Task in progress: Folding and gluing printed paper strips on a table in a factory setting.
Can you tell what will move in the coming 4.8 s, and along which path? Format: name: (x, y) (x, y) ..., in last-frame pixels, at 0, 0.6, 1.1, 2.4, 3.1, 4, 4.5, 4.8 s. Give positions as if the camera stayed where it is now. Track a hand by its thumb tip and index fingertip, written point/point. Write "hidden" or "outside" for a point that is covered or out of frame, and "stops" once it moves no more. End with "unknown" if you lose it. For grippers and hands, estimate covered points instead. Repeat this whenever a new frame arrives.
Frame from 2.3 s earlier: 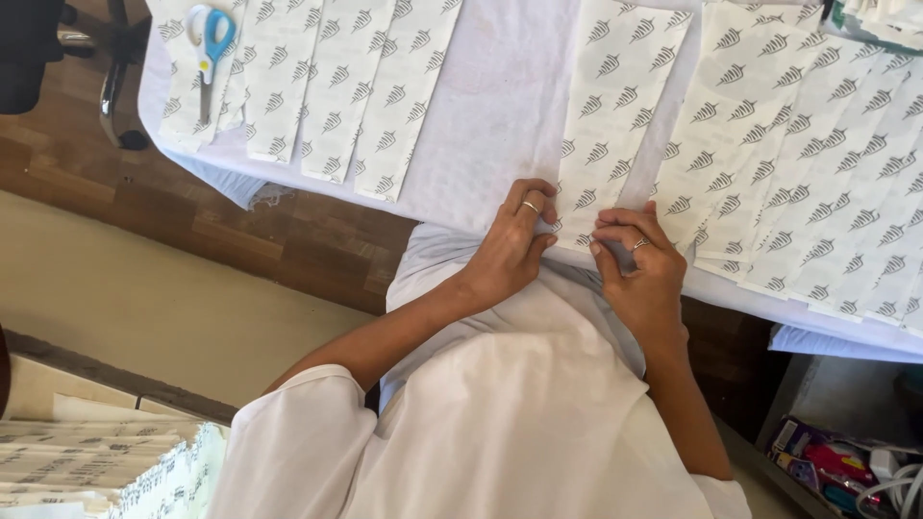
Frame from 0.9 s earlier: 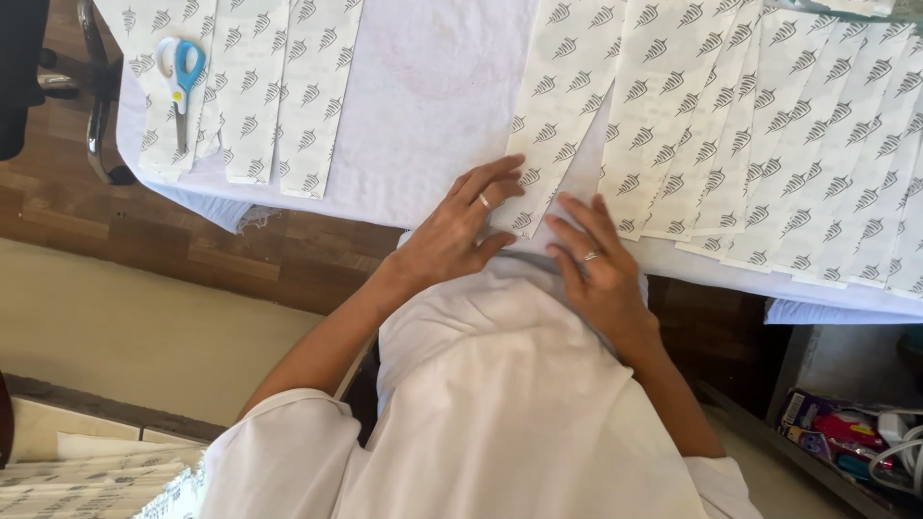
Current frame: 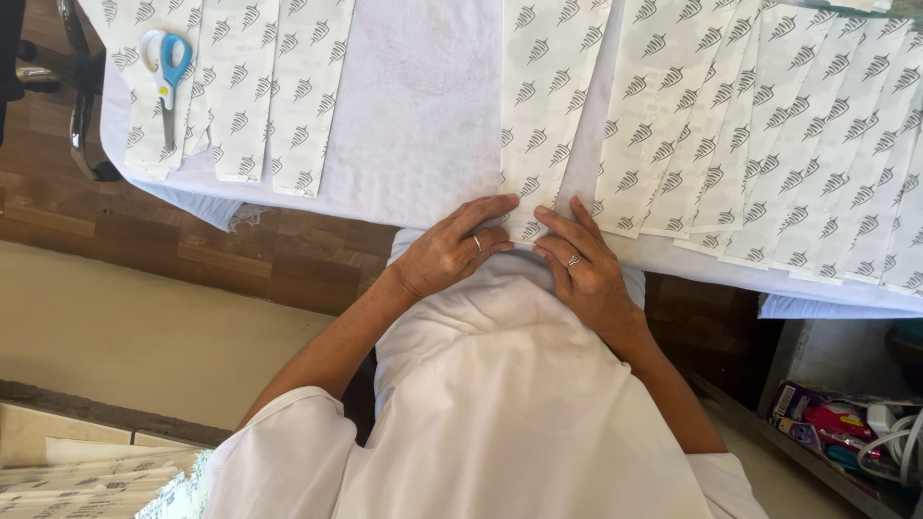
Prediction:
leaf-printed paper strip: (548, 110) (546, 111) (544, 110) (538, 115) (632, 105) stops
leaf-printed paper strip: (309, 75) (309, 75) (309, 75) (309, 75) (528, 84) (544, 114) stops
left hand: (513, 241)/(503, 235) (513, 229)/(501, 229) (503, 223)/(500, 210) (441, 179)/(434, 158) (593, 230)/(568, 146) (501, 241)/(504, 236) (508, 226)/(499, 233) (506, 230)/(497, 231)
right hand: (534, 246)/(538, 243) (532, 232)/(546, 241) (537, 230)/(536, 215) (529, 229)/(514, 200) (613, 211)/(612, 172) (532, 248)/(537, 238) (535, 234)/(544, 239) (535, 231)/(545, 238)

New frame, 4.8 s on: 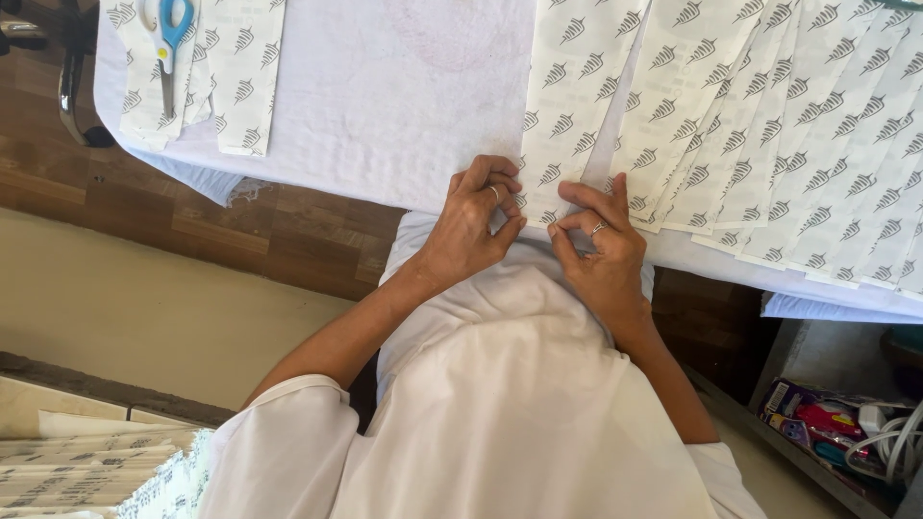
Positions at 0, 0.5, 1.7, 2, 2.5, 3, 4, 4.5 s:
leaf-printed paper strip: (575, 94) (574, 97) (573, 95) (572, 97) (565, 93) (577, 88) (647, 95) (647, 95)
leaf-printed paper strip: (248, 49) (248, 49) (248, 49) (248, 49) (248, 49) (286, 31) (558, 93) (554, 98)
left hand: (521, 218)/(512, 219) (521, 218)/(518, 207) (517, 217)/(517, 206) (512, 217)/(517, 206) (511, 209)/(514, 194) (413, 102)/(342, 59) (512, 226)/(516, 204) (509, 222)/(506, 216)
right hand: (551, 220)/(562, 228) (548, 222)/(562, 230) (534, 216)/(556, 206) (554, 227)/(561, 215) (555, 227)/(555, 209) (559, 219)/(558, 183) (532, 234)/(535, 215) (536, 228)/(541, 227)

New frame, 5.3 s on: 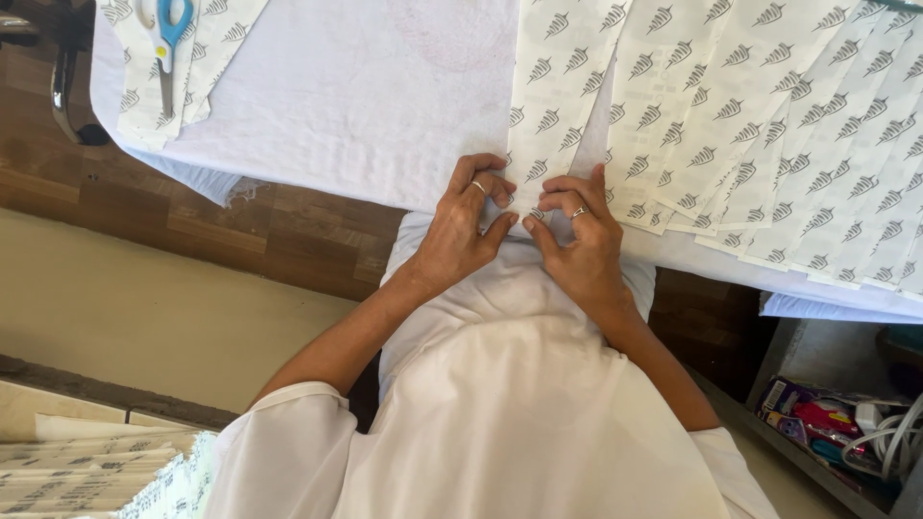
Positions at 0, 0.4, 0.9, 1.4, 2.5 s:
leaf-printed paper strip: (558, 98) (557, 93) (551, 84) (532, 86) (658, 83)
pile of overlapping printed paper strips: (819, 144) (819, 144) (819, 144) (819, 144) (858, 122)
left hand: (513, 212)/(504, 207) (535, 216)/(508, 195) (500, 206)/(501, 194) (327, 73)/(291, 34) (655, 113)/(631, 22)
right hand: (527, 214)/(541, 213) (538, 220)/(543, 215) (532, 219)/(541, 212) (524, 215)/(525, 186) (811, 150)/(920, 121)

